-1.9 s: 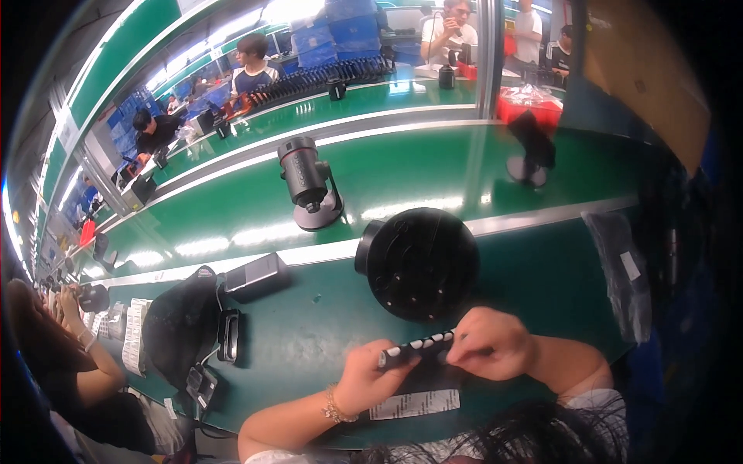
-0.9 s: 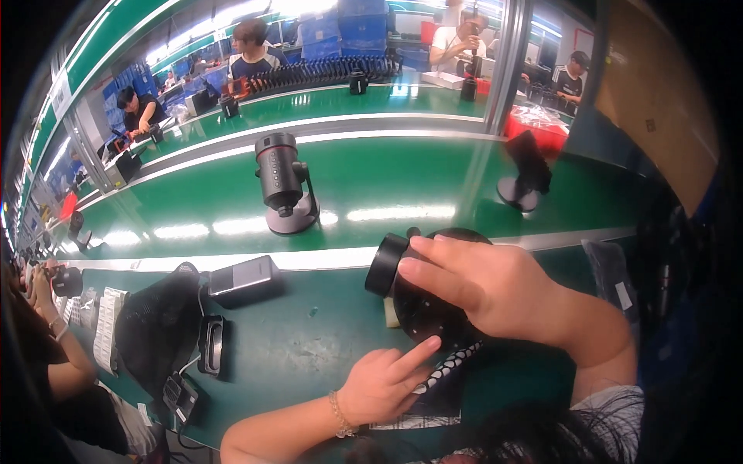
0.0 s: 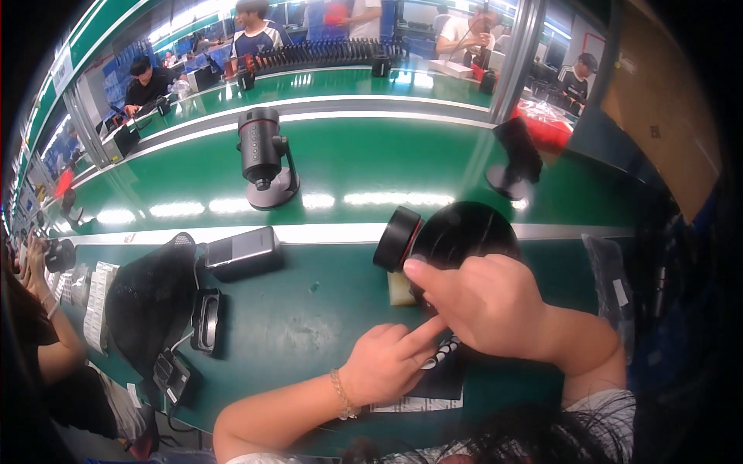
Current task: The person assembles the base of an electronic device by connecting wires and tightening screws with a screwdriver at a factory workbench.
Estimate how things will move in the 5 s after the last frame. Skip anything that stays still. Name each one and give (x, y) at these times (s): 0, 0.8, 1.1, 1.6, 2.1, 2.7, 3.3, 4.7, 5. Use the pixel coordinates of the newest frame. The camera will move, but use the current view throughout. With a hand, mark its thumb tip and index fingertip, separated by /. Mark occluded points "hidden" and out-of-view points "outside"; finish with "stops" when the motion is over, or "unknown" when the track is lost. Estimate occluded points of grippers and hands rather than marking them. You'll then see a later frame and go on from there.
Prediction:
black desktop microphone with round base: (448, 246) (448, 246) (448, 246) (448, 246) (448, 246) (448, 246) (464, 264) (515, 159) (492, 156)
left hand: (415, 364)/(428, 351) (411, 364)/(426, 349) (410, 364)/(425, 348) (414, 363)/(423, 349) (419, 358)/(422, 348) (420, 359)/(421, 347) (414, 358)/(422, 346) (421, 352)/(428, 335) (422, 349)/(425, 332)
right hand: (444, 301)/(415, 260) (510, 260)/(505, 250) (507, 295)/(511, 247) (517, 315)/(519, 296) (507, 328)/(503, 299) (503, 322)/(505, 314) (484, 318)/(482, 309) (490, 208)/(499, 197) (437, 204)/(445, 186)

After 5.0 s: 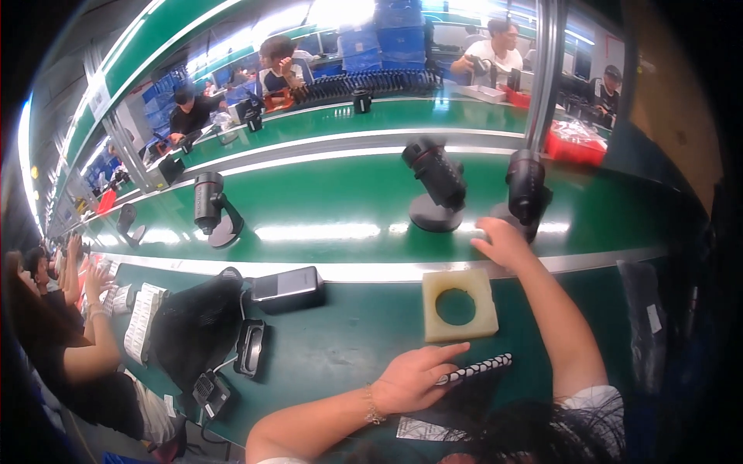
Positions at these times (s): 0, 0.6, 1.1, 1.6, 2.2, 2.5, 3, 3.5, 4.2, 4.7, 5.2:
black desktop microphone with round base: (435, 183) (438, 171) (487, 288) (479, 314) stops
black sheet of adhesive rubber pads: (460, 396) (460, 398) (462, 407) (464, 407) (470, 419) (468, 425) (471, 424) (466, 429) (480, 423) (474, 415) (468, 418)
left hand: (449, 383)/(452, 368) (443, 388)/(456, 371) (437, 401)/(463, 384) (441, 401)/(442, 392) (443, 399)/(435, 395) (444, 402)/(437, 399) (458, 407)/(452, 404) (458, 407)/(456, 402) (448, 423)/(474, 411) (453, 405)/(467, 394) (453, 400)/(485, 378)
right hand: (473, 239)/(480, 220) (441, 209)/(439, 192) (540, 278)/(527, 258) (539, 357)/(557, 313) (511, 397)/(505, 383) (511, 403)/(505, 397) (494, 411)/(506, 386) (487, 406)/(487, 401) (525, 325)/(564, 258) (514, 298)/(541, 244) (514, 346)/(532, 305)

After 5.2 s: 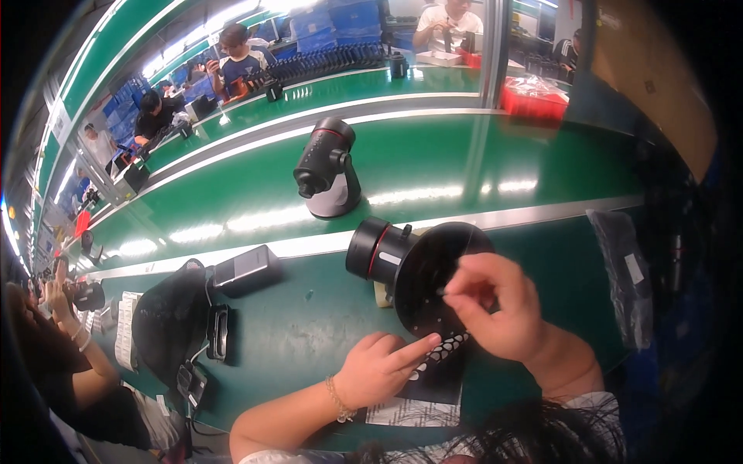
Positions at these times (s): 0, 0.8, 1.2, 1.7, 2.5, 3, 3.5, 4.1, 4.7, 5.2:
black desktop microphone with round base: (424, 273) (424, 273) (424, 273) (424, 273) (424, 273) (424, 273) (424, 273) (424, 273) (444, 204) (490, 157)
black sheet of adhesive rubber pads: (428, 382) (429, 381) (436, 376) (436, 373) (433, 374) (435, 372) (437, 372) (437, 369) (422, 376) (442, 358)
left hand: (413, 363)/(439, 339) (416, 363)/(439, 341) (407, 364)/(425, 348) (404, 359)/(428, 340) (400, 365)/(412, 353) (410, 357)/(433, 337) (405, 361)/(428, 339) (401, 362)/(413, 350) (392, 365)/(393, 352) (413, 350)/(416, 335)
right hand: (454, 302)/(459, 255) (471, 319)/(471, 289) (493, 272)/(493, 263) (487, 292)/(493, 256) (481, 321)/(482, 315) (477, 325)/(472, 315) (479, 327)/(470, 315) (483, 339)/(498, 285) (451, 254)/(438, 235) (464, 205)/(473, 187)

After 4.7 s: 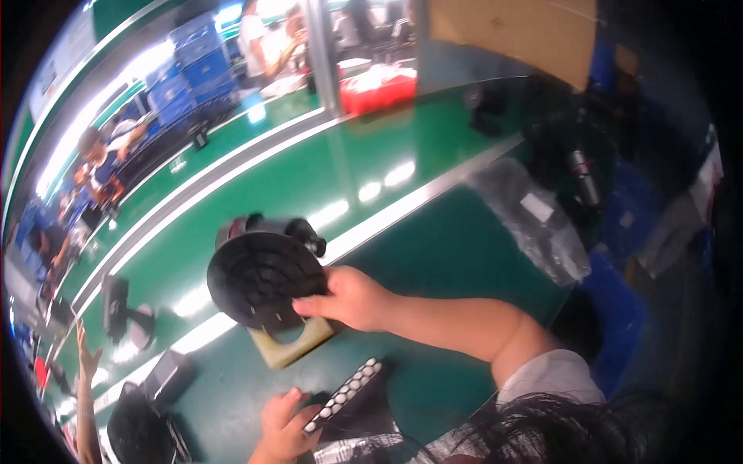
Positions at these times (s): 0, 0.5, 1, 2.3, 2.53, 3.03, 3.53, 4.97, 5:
black desktop microphone with round base: (267, 270) (333, 177) (213, 262) stops
black sheet of adhesive rubber pads: (353, 413) (357, 395) (343, 382) (354, 362) (350, 382) (362, 383) stops
left hand: (319, 414)/(315, 403) (326, 397)/(320, 385) (308, 379)/(306, 374) (313, 375)/(307, 362) (323, 374)/(312, 356) (332, 373)/(321, 355) (332, 372)/(319, 353) (339, 369)/(329, 350) (339, 369)/(329, 350)
right hand: (303, 308)/(289, 292) (331, 231)/(336, 208) (346, 275)/(341, 254) (346, 277)/(345, 266) (345, 283)/(340, 266) (358, 285)/(351, 264) (357, 286)/(349, 263) (367, 286)/(357, 263) (367, 286)/(357, 262)

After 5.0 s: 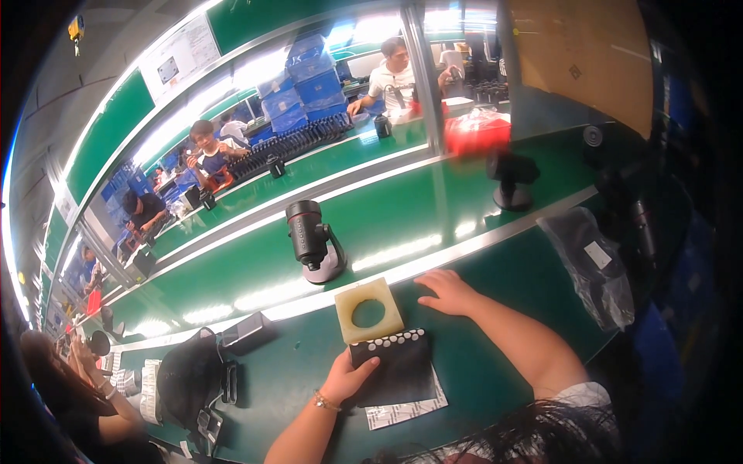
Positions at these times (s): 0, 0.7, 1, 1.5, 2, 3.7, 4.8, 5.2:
black desktop microphone with round base: (511, 177) (511, 177) (511, 177) (492, 182) (499, 173) (392, 308) stops
black sheet of adhesive rubber pads: (394, 375) (395, 374) (394, 375) (394, 378) (392, 363) (405, 381) (455, 401) (438, 398)
left hand: (377, 360)/(374, 344) (377, 360)/(375, 345) (378, 361)/(375, 347) (372, 367)/(370, 356) (368, 366)/(367, 356) (377, 384)/(368, 373) (425, 425)/(448, 400) (405, 396)/(390, 372)
right hand: (422, 301)/(418, 280) (422, 301)/(418, 280) (453, 268)/(451, 248) (481, 222)/(492, 192) (491, 212)/(487, 195) (593, 337)/(588, 302) (672, 367)/(664, 358) (527, 385)/(528, 333)

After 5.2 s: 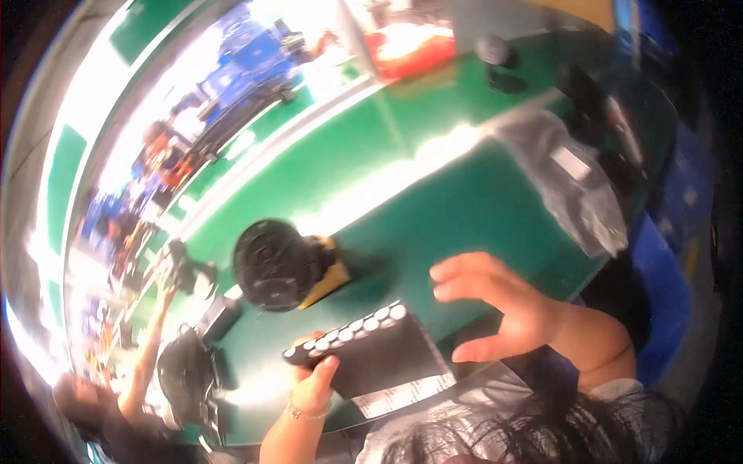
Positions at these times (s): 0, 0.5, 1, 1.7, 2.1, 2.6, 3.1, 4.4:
black sheet of adhesive rubber pads: (374, 358) (361, 362) (362, 363) (363, 370) (358, 371) (357, 377) (364, 364) (346, 352)
left hand: (332, 360)/(316, 335) (342, 358)/(327, 342) (342, 358)/(336, 356) (336, 355)/(334, 357) (336, 350)/(338, 351) (350, 356)/(345, 364) (344, 352)/(345, 358) (349, 331)/(339, 302)
right hand: (457, 356)/(440, 293) (373, 331)/(359, 321) (373, 337)/(360, 324) (376, 338)/(358, 335) (383, 334)/(370, 346) (355, 344)/(318, 341) (369, 376)/(343, 385) (294, 282)/(254, 268)

